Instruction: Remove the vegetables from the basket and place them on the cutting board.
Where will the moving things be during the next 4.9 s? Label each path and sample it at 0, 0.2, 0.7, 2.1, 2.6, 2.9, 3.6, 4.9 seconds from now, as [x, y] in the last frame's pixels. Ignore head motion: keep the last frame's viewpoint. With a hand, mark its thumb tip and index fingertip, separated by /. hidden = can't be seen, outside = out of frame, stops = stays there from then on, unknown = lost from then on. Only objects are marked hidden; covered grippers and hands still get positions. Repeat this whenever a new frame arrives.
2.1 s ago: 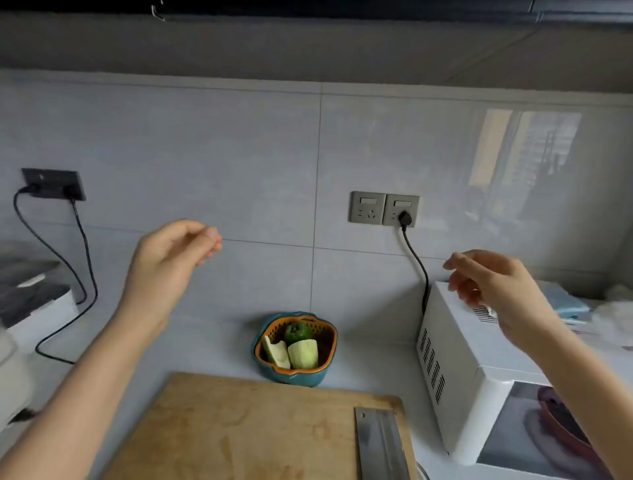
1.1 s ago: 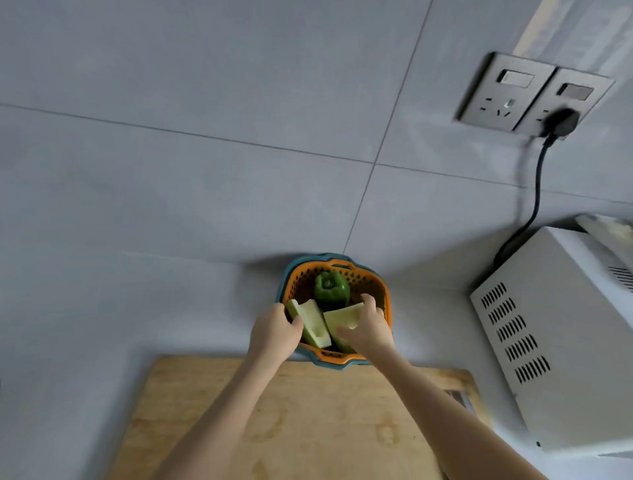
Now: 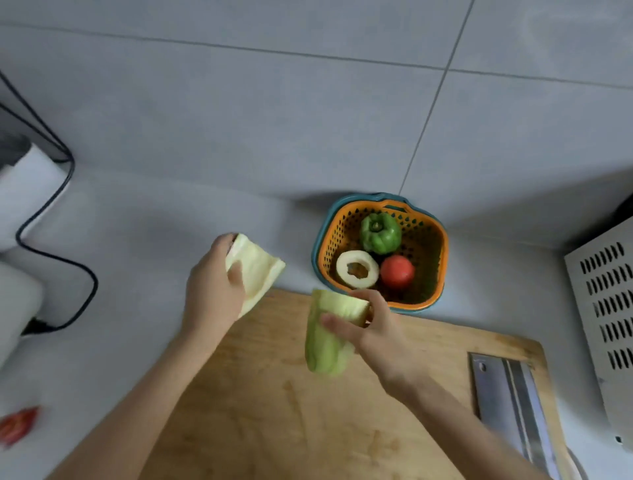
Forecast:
peeled squash half with dark green streaks: [252, 272] [222, 304] [239, 338] [226, 327] [222, 332] stops
pale peeled squash half: [331, 333] [281, 359] [264, 362] stops
hollow squash ring: [357, 269] [357, 269] [357, 269] [305, 338] [314, 361] stops
red tomato: [397, 271] [397, 271] [397, 271] [397, 271] [397, 271] [387, 266] [421, 342] [371, 349]
green bell pepper: [381, 233] [381, 233] [381, 233] [381, 233] [381, 233] [381, 233] [385, 230] [349, 434]
cleaver with wooden handle: [514, 421] [514, 421] [514, 421] [514, 421] [514, 421] [514, 421] [514, 421] [515, 435]
left hand: [232, 261]/[233, 234] [196, 319]/[214, 285] [252, 352]/[240, 305] [227, 315]/[226, 299] [260, 304]/[258, 291] [322, 274]/[317, 253] [400, 245]/[377, 207] [369, 479]/[358, 391]
right hand: [319, 317]/[342, 295] [265, 340]/[293, 325] [274, 330]/[294, 328] [309, 368]/[312, 364] [360, 276]/[369, 264] [376, 281]/[397, 259] [403, 358]/[416, 312] outside/[498, 467]

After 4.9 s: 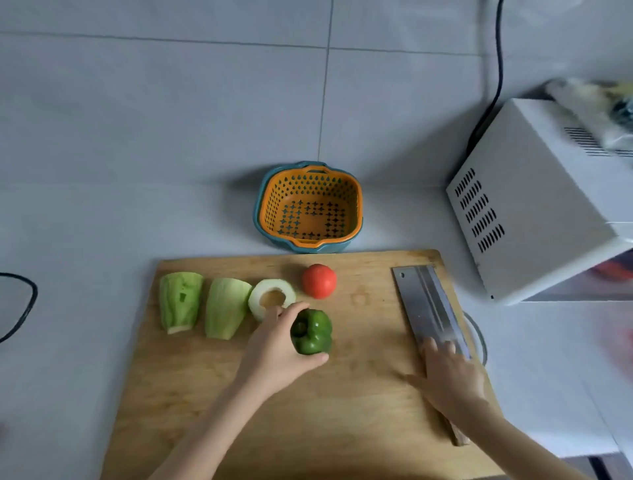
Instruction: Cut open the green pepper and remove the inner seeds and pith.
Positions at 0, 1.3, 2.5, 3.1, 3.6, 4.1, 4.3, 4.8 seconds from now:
green bell pepper: [311, 332] [409, 338] [421, 321] [423, 318] [393, 346] [334, 354] [336, 350] [319, 328]
cleaver with wooden handle: [433, 317] [539, 315] [472, 294] [429, 290] [418, 308] [390, 314] stops
left hand: [330, 353]/[311, 299] [394, 322]/[410, 363] [425, 311]/[414, 311] [418, 311]/[407, 301] [394, 333]/[372, 322] [328, 355]/[323, 335] [325, 357]/[327, 328] [326, 363]/[323, 302]
right hand: [401, 368]/[423, 335] [490, 355]/[487, 354] [472, 337]/[475, 349] [434, 337]/[441, 346] [425, 344]/[436, 352] [405, 362]/[410, 351] [404, 365]/[409, 355] [331, 302]/[312, 347]

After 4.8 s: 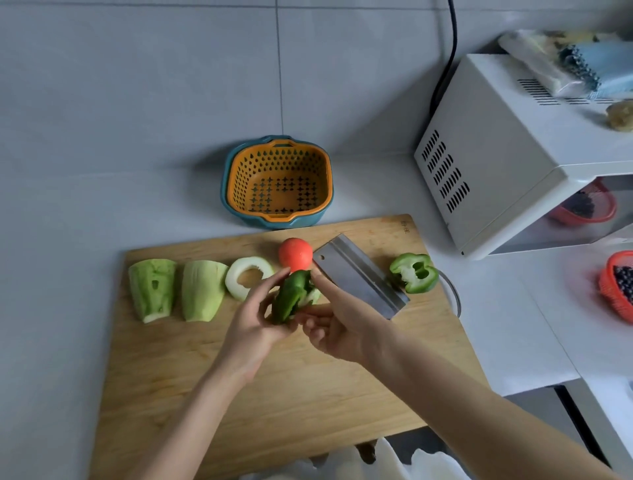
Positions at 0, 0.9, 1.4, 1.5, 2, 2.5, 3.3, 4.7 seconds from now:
green bell pepper: [294, 296] outside outside outside outside outside outside outside
left hand: [304, 328]/[296, 271] outside/[177, 450] outside outside outside outside outside outside
right hand: [304, 269]/[290, 315] [162, 477]/outside outside outside outside outside outside outside

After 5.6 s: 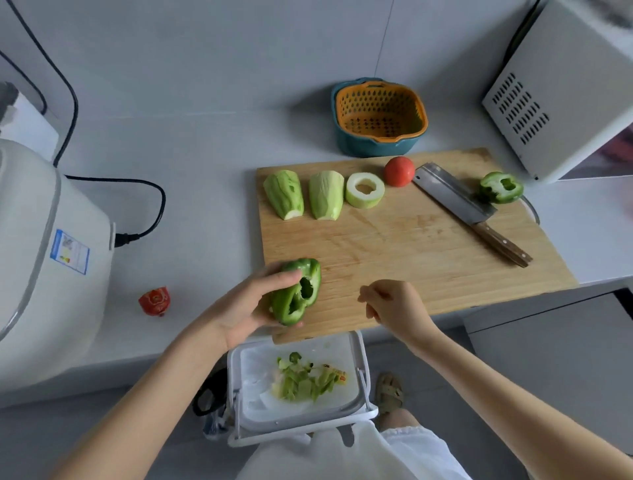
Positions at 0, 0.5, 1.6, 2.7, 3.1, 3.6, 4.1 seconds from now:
green bell pepper: [296, 291] [432, 228] [416, 228] stops
green bell pepper half: [500, 187] [500, 187] [377, 270] [253, 354] [253, 352] [261, 348] [261, 350]
left hand: [308, 279]/[314, 271] [441, 243]/[432, 213] [383, 245]/[382, 258] [250, 332]/[267, 331] [254, 329]/[267, 326] [263, 328]/[274, 323] [267, 333]/[277, 325]
right hand: [364, 287]/[359, 304] [498, 213]/[500, 220] [379, 257]/[387, 240] [260, 356]/[266, 369] [263, 352]/[270, 365] [273, 356]/[270, 373] [271, 349]/[269, 367]

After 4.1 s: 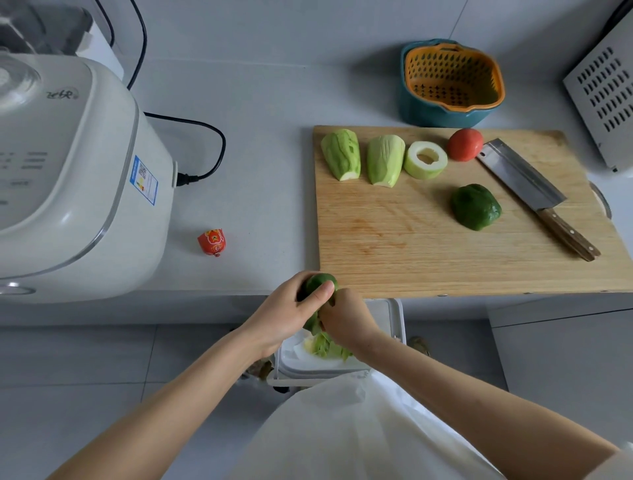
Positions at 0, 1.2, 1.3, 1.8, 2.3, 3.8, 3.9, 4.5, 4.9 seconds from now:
green bell pepper half: [318, 299] [320, 312] [321, 312] [321, 318] [326, 318] [311, 298] [310, 293] [320, 268] [363, 247]
left hand: [331, 282]/[334, 279] [347, 267]/[343, 301] [343, 267]/[341, 298] [330, 278]/[309, 304] [328, 275]/[333, 302] [326, 256]/[300, 282] [318, 254]/[298, 281] [323, 230]/[314, 255] [371, 225]/[366, 239]
right hand: [322, 302]/[321, 317] [336, 305]/[345, 300] [337, 304]/[346, 299] [330, 300]/[343, 299] [333, 282]/[356, 292] [330, 282]/[345, 299] [340, 279]/[350, 298] [366, 332]/[353, 330] [386, 299]/[381, 304]

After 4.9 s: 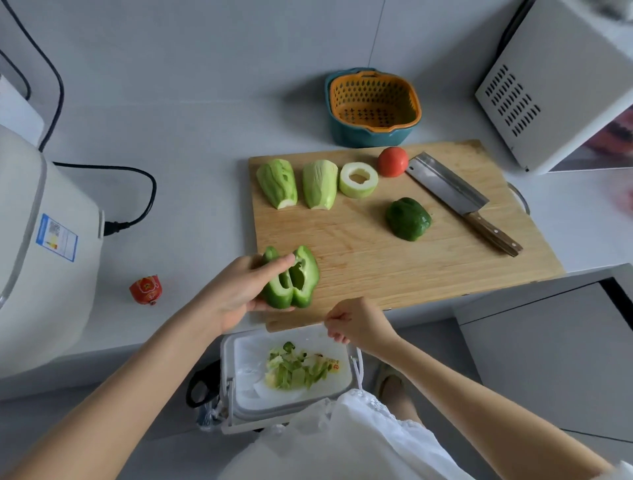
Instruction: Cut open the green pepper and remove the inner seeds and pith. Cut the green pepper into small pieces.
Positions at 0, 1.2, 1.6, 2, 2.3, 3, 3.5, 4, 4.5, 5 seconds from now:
green bell pepper half: [291, 277] [474, 160] [468, 192] [467, 192] [469, 193] [469, 193] [468, 192] [465, 191] stops
cleaver with wooden handle: [448, 185] [521, 163] [517, 165] [509, 156] [499, 154] [496, 153] [490, 156] [498, 152] [504, 157] [491, 150]
left hand: [296, 255]/[297, 268] [478, 171]/[476, 148] [465, 204]/[473, 196] [467, 190]/[466, 183] [466, 191]/[466, 184] [468, 191]/[466, 184] [466, 192]/[467, 183] [467, 191]/[459, 184] [467, 190]/[460, 185] [465, 191]/[452, 185]
right hand: [332, 321]/[328, 327] [535, 187]/[545, 197] [533, 189]/[527, 200] [528, 184]/[545, 190] [521, 183]/[535, 191] [517, 184]/[531, 192] [509, 188]/[520, 190] [517, 185]/[529, 194] [527, 187]/[540, 193] [509, 185]/[522, 192]

